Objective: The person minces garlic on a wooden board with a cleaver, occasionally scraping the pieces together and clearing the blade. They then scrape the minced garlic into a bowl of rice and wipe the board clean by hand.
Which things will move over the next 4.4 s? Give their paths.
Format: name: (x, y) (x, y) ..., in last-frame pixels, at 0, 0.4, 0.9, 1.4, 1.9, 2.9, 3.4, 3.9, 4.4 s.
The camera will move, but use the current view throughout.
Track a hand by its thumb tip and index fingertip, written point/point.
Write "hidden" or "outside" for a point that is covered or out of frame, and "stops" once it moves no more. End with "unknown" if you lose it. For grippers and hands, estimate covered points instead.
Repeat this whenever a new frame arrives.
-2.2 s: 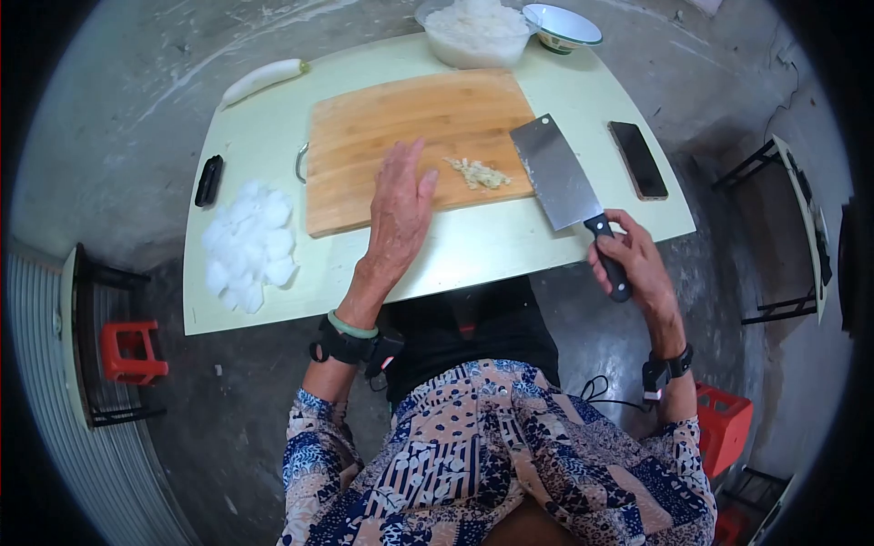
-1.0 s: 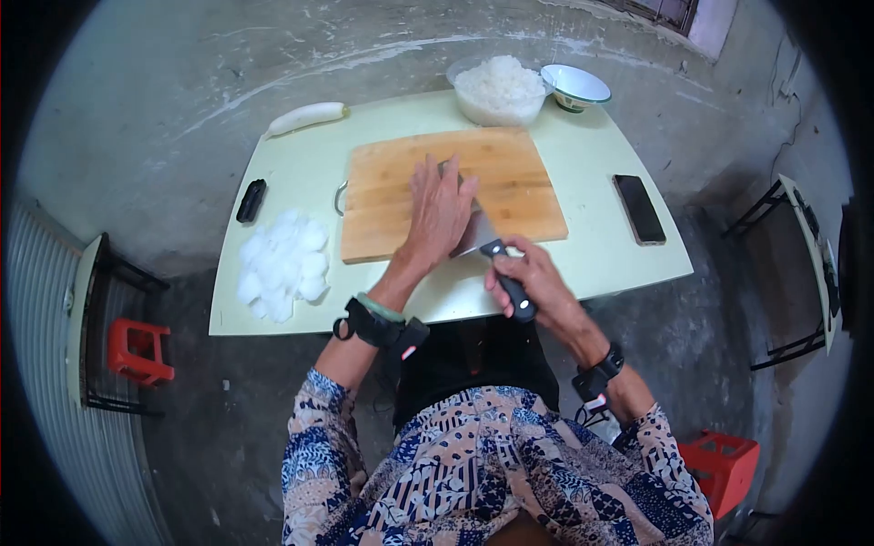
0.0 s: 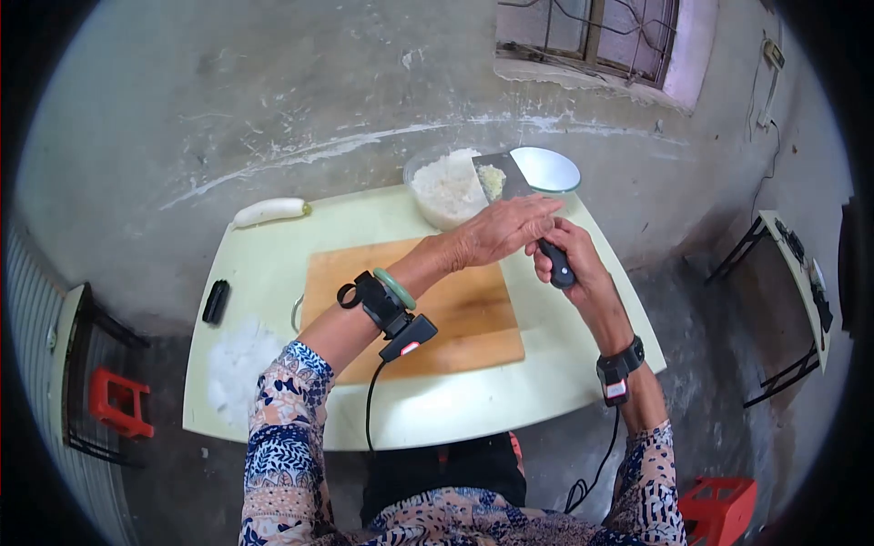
steel cleaver with black handle: (513, 188) (512, 202) (524, 236) (514, 277) (512, 282) (516, 315) (432, 343) (373, 362) (376, 353)
pile of minced garlic: (492, 180) (478, 175) (462, 169) stops
left hand: (550, 224)/(559, 204) (495, 163)/(500, 152) (464, 135)/(473, 123) (452, 137)/(459, 123) (349, 252)/(360, 240) (324, 323)/(329, 309) (337, 328)/(334, 308) (342, 333)/(332, 304) (292, 316)/(305, 286)
right hand: (546, 225)/(535, 228) (542, 219)/(532, 219) (559, 267)/(552, 258) (549, 309)/(544, 298) (535, 310)/(530, 303) (543, 349)/(539, 338) (465, 380)/(461, 367) (398, 399)/(397, 385) (410, 384)/(407, 373)

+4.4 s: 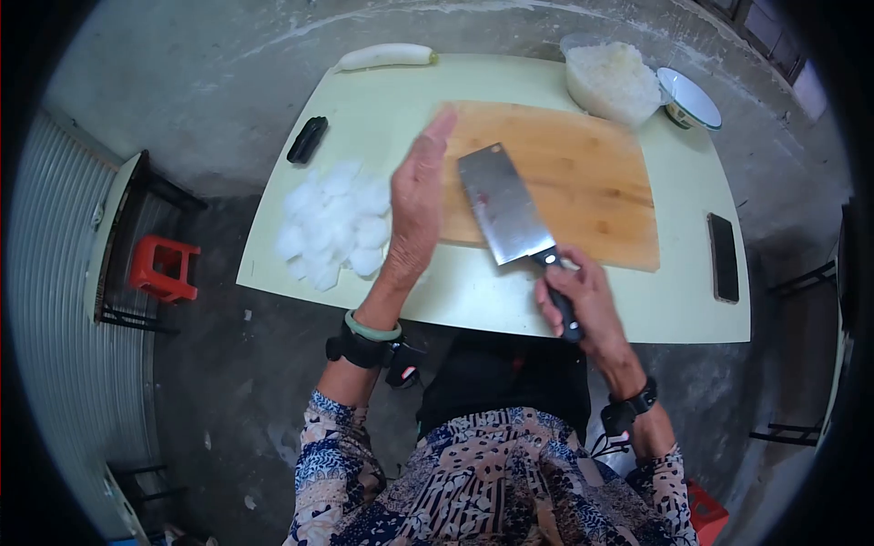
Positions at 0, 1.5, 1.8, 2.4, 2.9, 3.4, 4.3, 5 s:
steel cleaver with black handle: (513, 220) (656, 278) (604, 276) (553, 274) (541, 271) (490, 249) (550, 218) (595, 217)
left hand: (436, 143)/(449, 118) (485, 210)/(486, 183) (467, 239)/(472, 215) (491, 265)/(499, 234) (441, 244)/(452, 205) (415, 229)/(424, 196) (463, 189)/(480, 161) (470, 173)/(486, 148)
right hand: (547, 267)/(540, 254) (673, 331)/(669, 314) (623, 338)/(620, 316) (580, 334)/(576, 315) (574, 321)/(565, 304) (523, 297)/(516, 281) (572, 273)/(566, 257) (615, 268)/(609, 252)

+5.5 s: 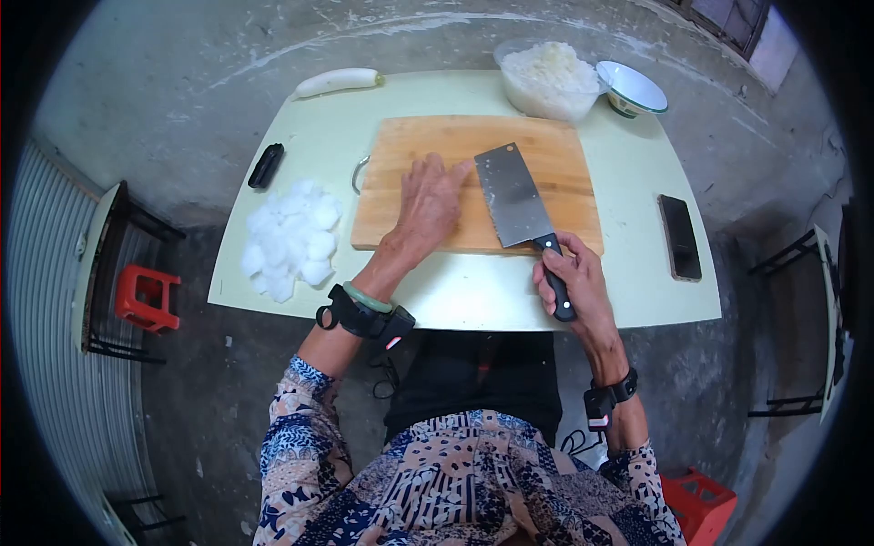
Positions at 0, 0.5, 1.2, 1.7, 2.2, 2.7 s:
steel cleaver with black handle: (520, 212) (582, 149) (596, 105) (608, 104) stops
left hand: (448, 187)/(464, 167) (548, 197)/(571, 167) (555, 70)/(561, 61) (556, 60)/(555, 50) (596, 101)/(606, 91) (573, 69)/(575, 57)
right hand: (546, 250)/(541, 239) (611, 192)/(599, 183) (626, 139)/(614, 135) (632, 141)/(621, 137) stops

